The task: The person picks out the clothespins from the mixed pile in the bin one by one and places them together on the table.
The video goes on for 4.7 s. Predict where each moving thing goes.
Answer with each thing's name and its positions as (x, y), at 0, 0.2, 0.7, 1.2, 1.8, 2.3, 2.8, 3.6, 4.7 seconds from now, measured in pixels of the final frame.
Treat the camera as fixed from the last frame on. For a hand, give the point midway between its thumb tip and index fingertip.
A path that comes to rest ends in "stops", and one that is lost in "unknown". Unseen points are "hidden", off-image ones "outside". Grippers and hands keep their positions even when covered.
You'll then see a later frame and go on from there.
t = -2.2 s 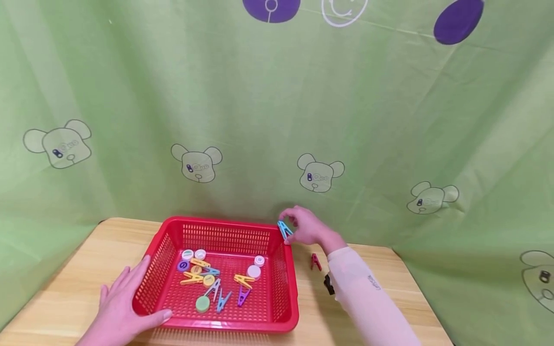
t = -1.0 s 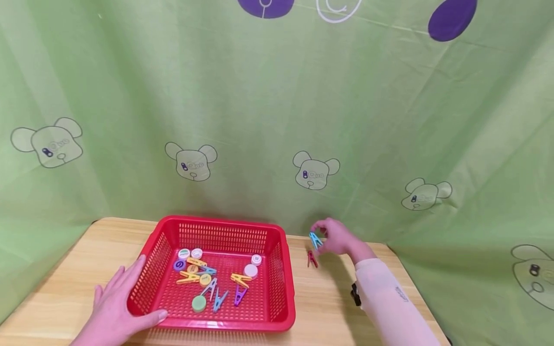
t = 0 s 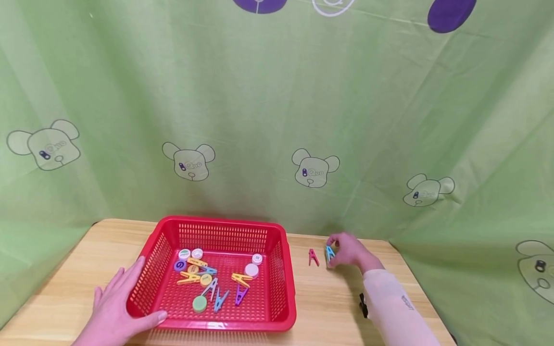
right hand: (340, 256) (340, 257) (339, 259) (338, 257) (338, 256) (337, 251) (333, 242) (315, 228) (273, 218)

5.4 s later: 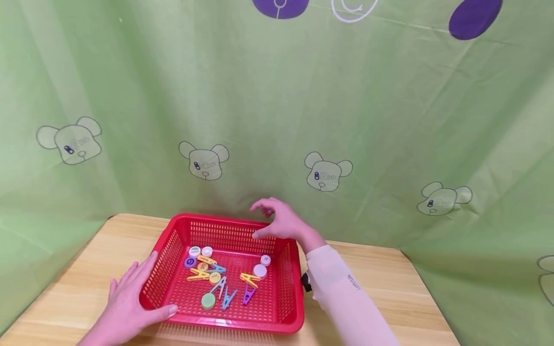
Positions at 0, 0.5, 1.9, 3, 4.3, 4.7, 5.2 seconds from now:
pale blue clothespin: (218, 269) (218, 269) (218, 269) (218, 269) (220, 267) (220, 264) (222, 257)
right hand: (265, 223) (247, 228) (234, 260) (233, 265) (233, 266) (234, 263) (237, 255)

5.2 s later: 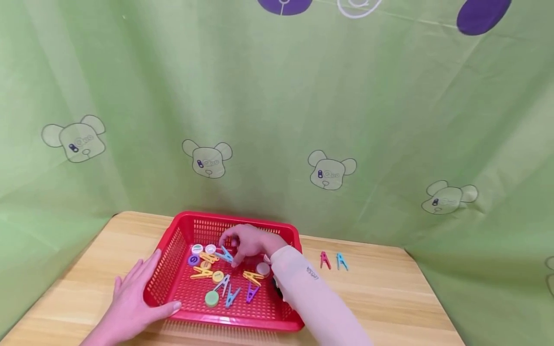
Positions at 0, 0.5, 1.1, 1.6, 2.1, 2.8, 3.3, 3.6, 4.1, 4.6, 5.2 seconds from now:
pale blue clothespin: (225, 256) (239, 246) (260, 238) (279, 236) (299, 237) (327, 244) (345, 253) (351, 257) (357, 263) stops
right hand: (240, 253) (254, 243) (276, 238) (295, 236) (316, 238) (342, 246) (359, 252) (364, 257) (371, 264) stops

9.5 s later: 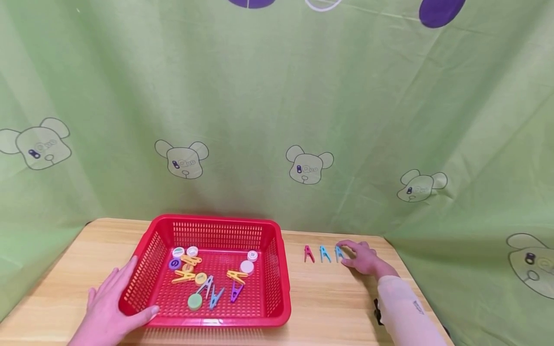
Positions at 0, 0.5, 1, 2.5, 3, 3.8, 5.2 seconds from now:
right hand: (351, 252) (351, 252) (350, 246) (295, 226) (273, 231) (235, 239) (207, 248)

